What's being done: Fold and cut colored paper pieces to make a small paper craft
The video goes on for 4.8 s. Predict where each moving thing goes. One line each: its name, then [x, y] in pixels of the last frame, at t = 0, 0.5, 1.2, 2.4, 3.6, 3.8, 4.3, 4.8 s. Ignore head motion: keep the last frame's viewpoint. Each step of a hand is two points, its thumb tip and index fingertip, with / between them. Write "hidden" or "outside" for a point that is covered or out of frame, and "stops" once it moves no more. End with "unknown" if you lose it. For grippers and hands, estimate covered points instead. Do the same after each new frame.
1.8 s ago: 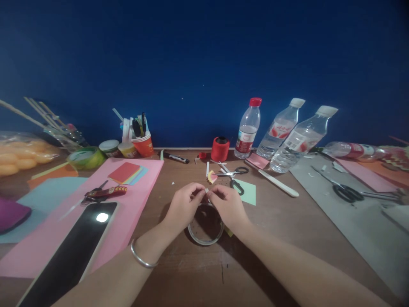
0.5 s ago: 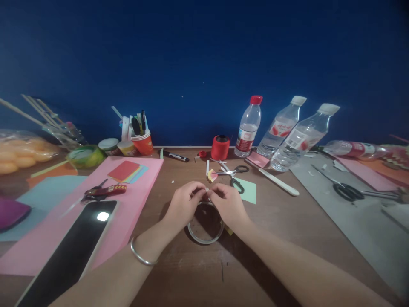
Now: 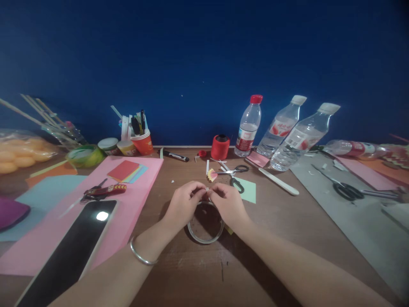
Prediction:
left hand: [204, 191]/[208, 194] [204, 191]/[208, 194] [202, 190]/[207, 194] [201, 187]/[203, 192] [200, 185]/[198, 180] [199, 184]/[196, 180] [195, 182]/[192, 179] [195, 184]/[197, 183]

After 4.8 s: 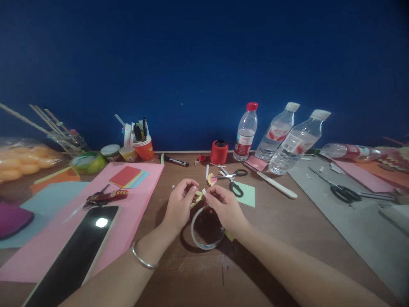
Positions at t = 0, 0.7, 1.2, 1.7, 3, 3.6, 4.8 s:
left hand: [196, 188]/[197, 187] [201, 190]/[202, 193] [199, 190]/[200, 192] [199, 190]/[200, 192] [201, 190]/[202, 193] stops
right hand: [207, 194]/[207, 199] [207, 195]/[203, 198] [205, 200]/[202, 196] [203, 201]/[201, 195] [204, 196]/[204, 202] [205, 195]/[207, 201] [209, 193]/[209, 197]

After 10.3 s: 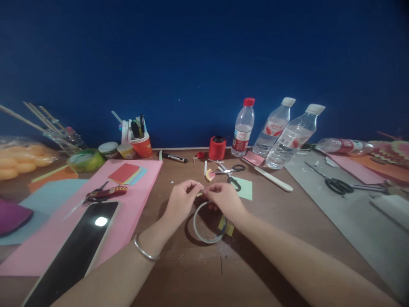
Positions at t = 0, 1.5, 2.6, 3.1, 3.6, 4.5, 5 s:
white tape roll: [210, 222] [209, 221] [208, 221] [207, 219] [206, 217] stops
right hand: [204, 192]/[205, 196] [203, 190]/[209, 193] [201, 192]/[208, 193] [202, 193]/[208, 192] [202, 195]/[208, 193] [207, 187]/[211, 187] [207, 187]/[214, 188]

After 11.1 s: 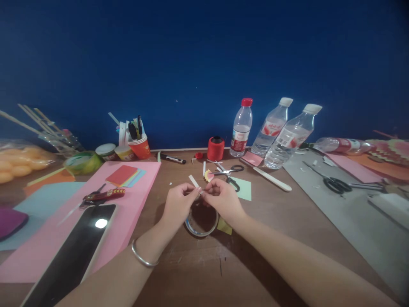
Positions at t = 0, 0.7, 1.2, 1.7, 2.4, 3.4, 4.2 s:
white tape roll: [202, 217] [201, 218] [202, 218] [203, 211] [204, 203] [211, 171] [201, 178]
thin yellow rolled paper stick: hidden [195, 197] [195, 198] [195, 198] [198, 196] [192, 188] [199, 194]
left hand: [201, 188]/[200, 194] [198, 187]/[197, 191] [201, 190]/[200, 187] [196, 185]/[194, 181] [195, 184]/[193, 180] [191, 180]/[205, 189] [203, 191]/[204, 182]
right hand: [203, 193]/[208, 192] [201, 195]/[207, 193] [202, 195]/[206, 193] [203, 194]/[203, 193] [207, 189]/[205, 189] [213, 183]/[212, 180] [228, 178]/[229, 167]

